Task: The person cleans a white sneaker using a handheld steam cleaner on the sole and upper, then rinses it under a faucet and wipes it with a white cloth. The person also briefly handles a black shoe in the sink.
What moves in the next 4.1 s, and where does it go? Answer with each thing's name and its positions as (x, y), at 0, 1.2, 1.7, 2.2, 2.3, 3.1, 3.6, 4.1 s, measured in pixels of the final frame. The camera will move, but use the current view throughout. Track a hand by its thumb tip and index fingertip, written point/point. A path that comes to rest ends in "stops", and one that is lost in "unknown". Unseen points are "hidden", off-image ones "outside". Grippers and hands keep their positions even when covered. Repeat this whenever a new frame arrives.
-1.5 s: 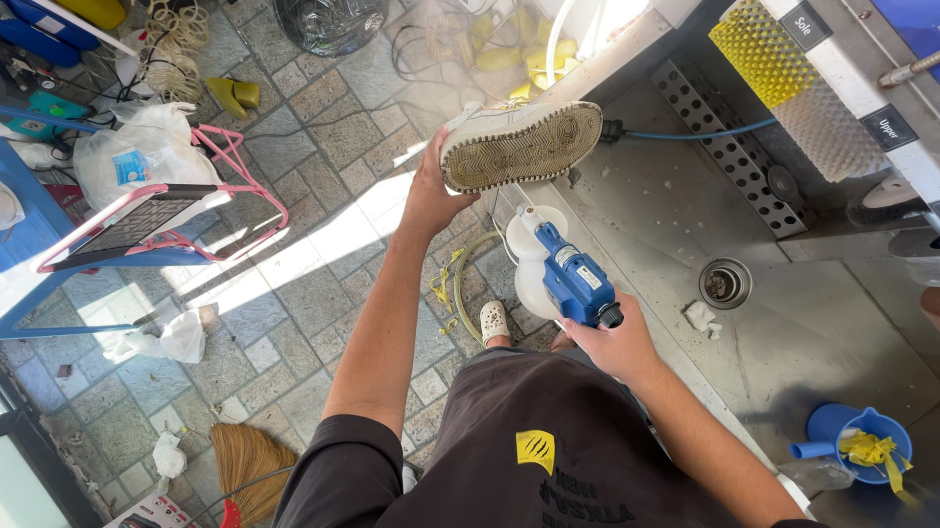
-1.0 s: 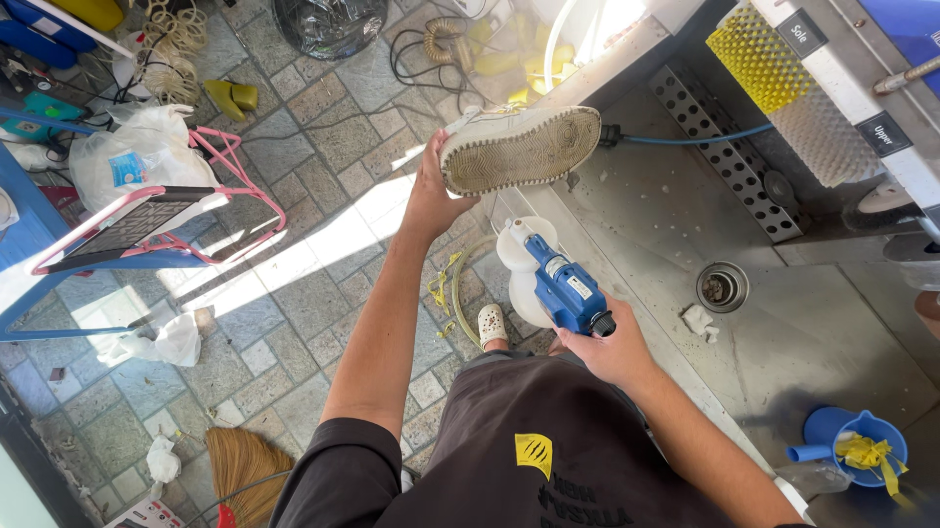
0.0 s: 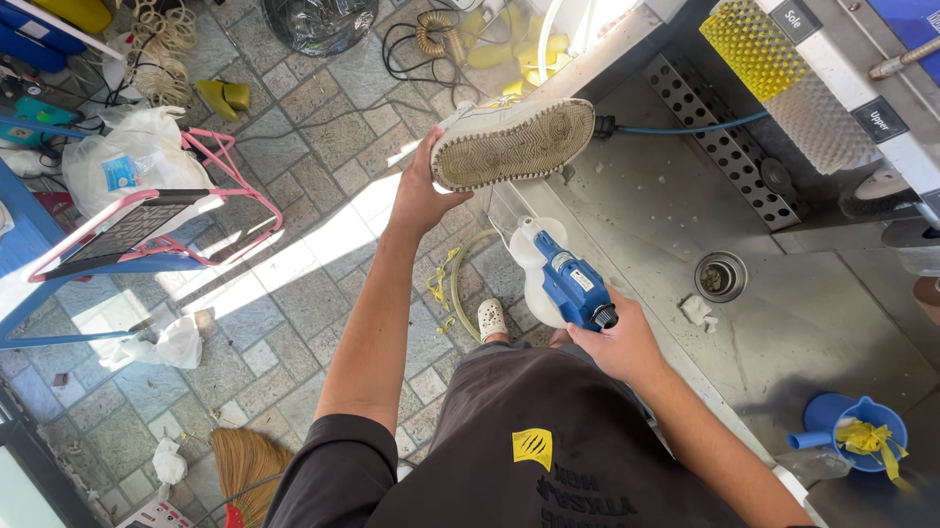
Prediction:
blue and white handheld steam cleaner gun: (566, 280) (576, 275) (580, 273) (585, 273) (590, 275) (618, 274) (572, 279) (572, 269)
left hand: (474, 200)/(438, 128) (467, 198)/(434, 128) (467, 198)/(435, 129) (466, 197)/(437, 130) (466, 197)/(437, 130) (458, 201)/(442, 138) (446, 200)/(439, 135) (463, 197)/(435, 135)
right hand: (572, 326)/(570, 294) (579, 321)/(582, 288) (581, 319)/(588, 285) (584, 318)/(592, 292) (587, 318)/(595, 300) (609, 317)/(619, 308) (574, 326)/(579, 295) (570, 316)/(574, 290)

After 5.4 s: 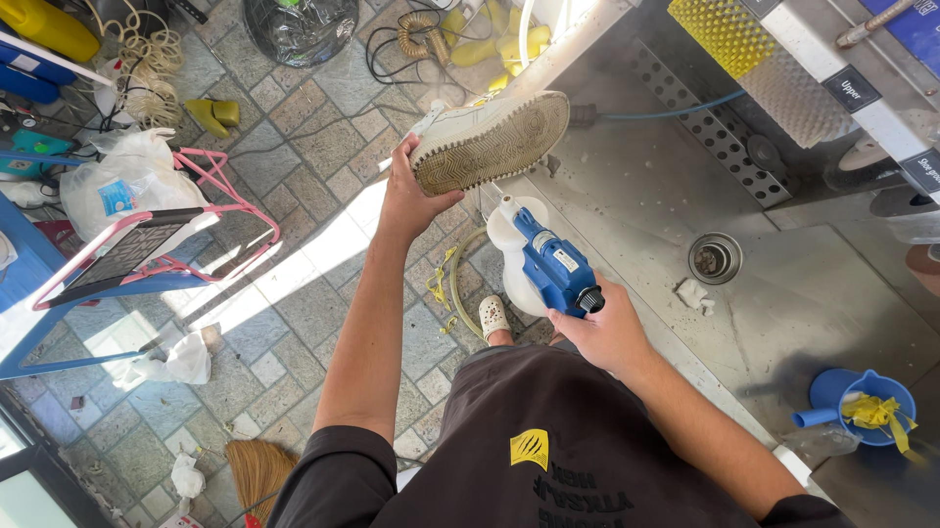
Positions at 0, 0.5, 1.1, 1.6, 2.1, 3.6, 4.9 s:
blue and white handheld steam cleaner gun: (548, 264) (547, 261) (601, 235) (600, 237) (560, 253) (551, 267) (531, 281)
right hand: (553, 312)/(556, 288) (551, 310)/(553, 284) (589, 282)/(599, 271) (589, 285)/(598, 271) (561, 301)/(566, 280) (558, 316)/(560, 293) (545, 330)/(545, 298)

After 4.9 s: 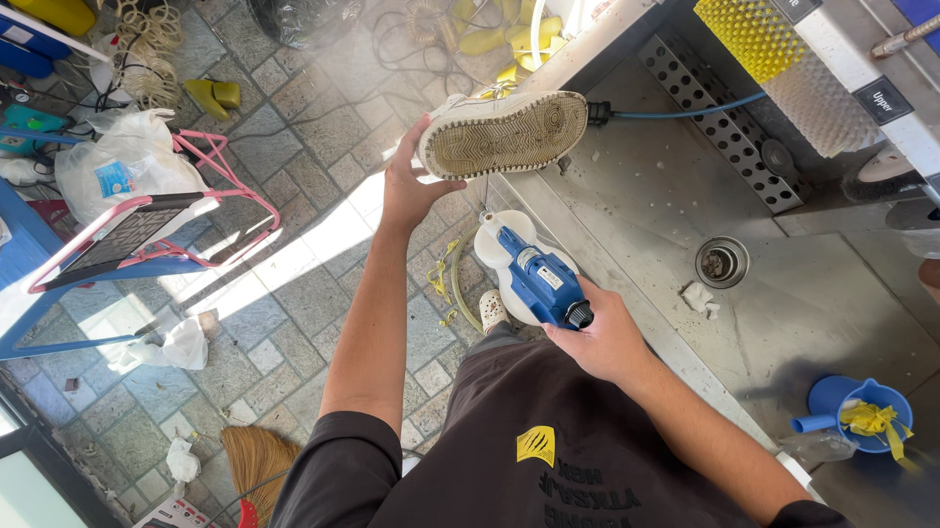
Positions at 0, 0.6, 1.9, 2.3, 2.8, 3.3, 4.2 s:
blue and white handheld steam cleaner gun: (535, 276) (534, 279) (546, 267) (546, 264) (551, 257) (595, 255) (632, 269)
left hand: (465, 187)/(428, 116) (467, 190)/(429, 118) (466, 190)/(428, 119) (466, 190)/(430, 119) (466, 190)/(429, 119) (460, 158)/(425, 117) (463, 183)/(437, 119)
right hand: (548, 325)/(549, 293) (545, 329)/(545, 292) (550, 317)/(550, 293) (549, 313)/(550, 287) (553, 307)/(555, 283) (588, 306)/(597, 284) (627, 317)/(632, 294)

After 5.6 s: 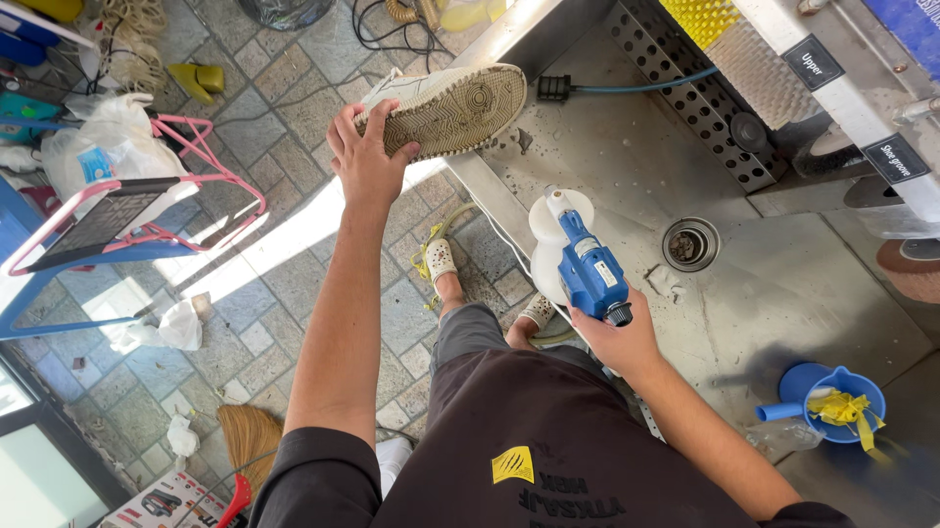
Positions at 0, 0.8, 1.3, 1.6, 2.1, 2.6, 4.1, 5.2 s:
blue and white handheld steam cleaner gun: (583, 265) (578, 267) (579, 264) (581, 263) (585, 260) (582, 260) (556, 266) (548, 256)
left hand: (419, 151)/(394, 106) (419, 153)/(394, 109) (419, 152)/(393, 108) (419, 152)/(393, 107) (419, 153)/(393, 108) (419, 152)/(392, 108) (387, 140)/(375, 105) (385, 136)/(364, 108)
right hand: (572, 309)/(575, 288) (566, 312)/(571, 287) (567, 308)/(572, 284) (564, 307)/(569, 286) (567, 306)/(570, 287) (565, 305)/(569, 286) (563, 314)/(567, 277) (554, 304)/(559, 267)

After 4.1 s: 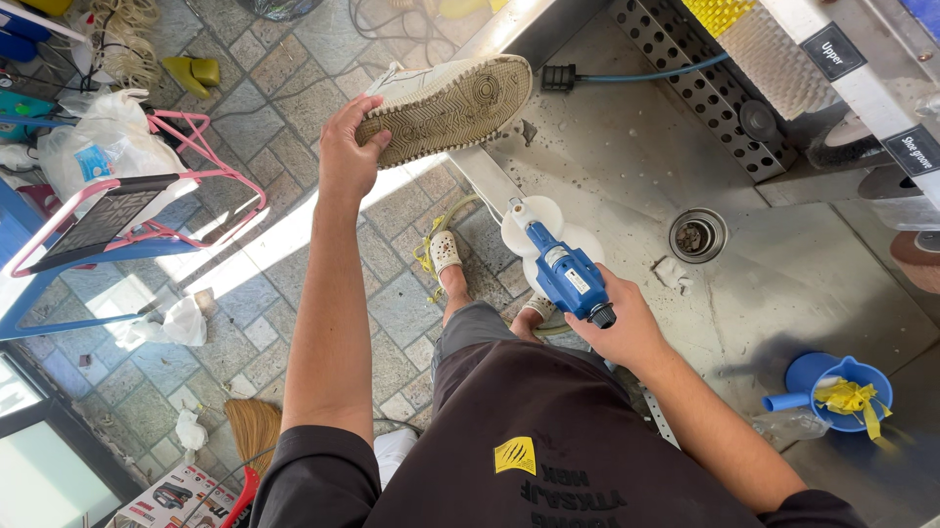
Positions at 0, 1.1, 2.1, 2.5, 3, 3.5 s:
blue and white handheld steam cleaner gun: (561, 267) (553, 257) (545, 258) (531, 256) (531, 253) (528, 245)
left hand: (392, 136)/(379, 101) (389, 132)/(369, 104) (416, 168)/(378, 104) stops
right hand: (567, 315)/(572, 278) (558, 305)/(564, 269) (557, 301)/(561, 271) (543, 299)/(547, 268) (535, 297)/(540, 263) (540, 296)/(540, 255)

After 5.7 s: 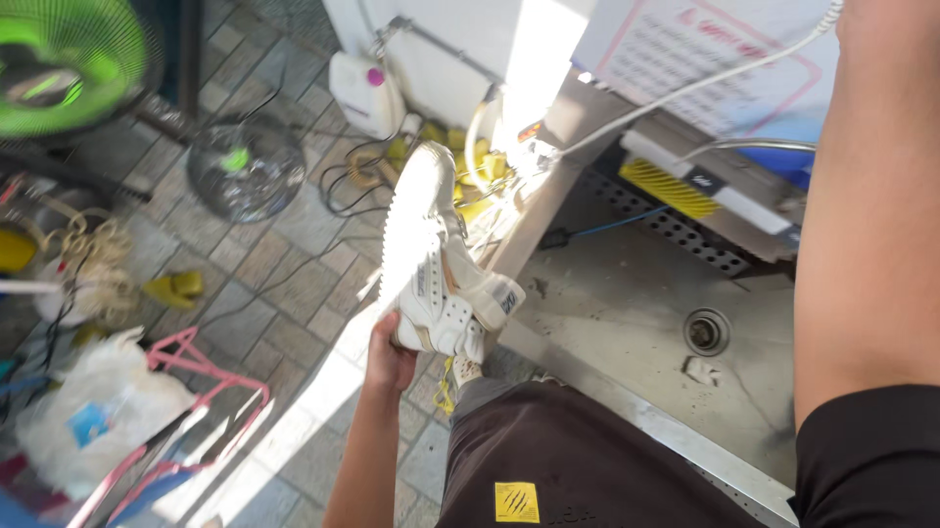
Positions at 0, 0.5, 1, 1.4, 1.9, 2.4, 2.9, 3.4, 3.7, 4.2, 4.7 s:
white high-top sneaker: (436, 264) (544, 278) (561, 273) (566, 309) (722, 413) outside outside outside outside outside outside
left hand: (394, 313)/(415, 298) (491, 318)/(505, 293) (512, 317)/(531, 293) (505, 303)/(530, 300) (679, 349)/(694, 305) (789, 493)/(821, 442) outside outside outside outside outside

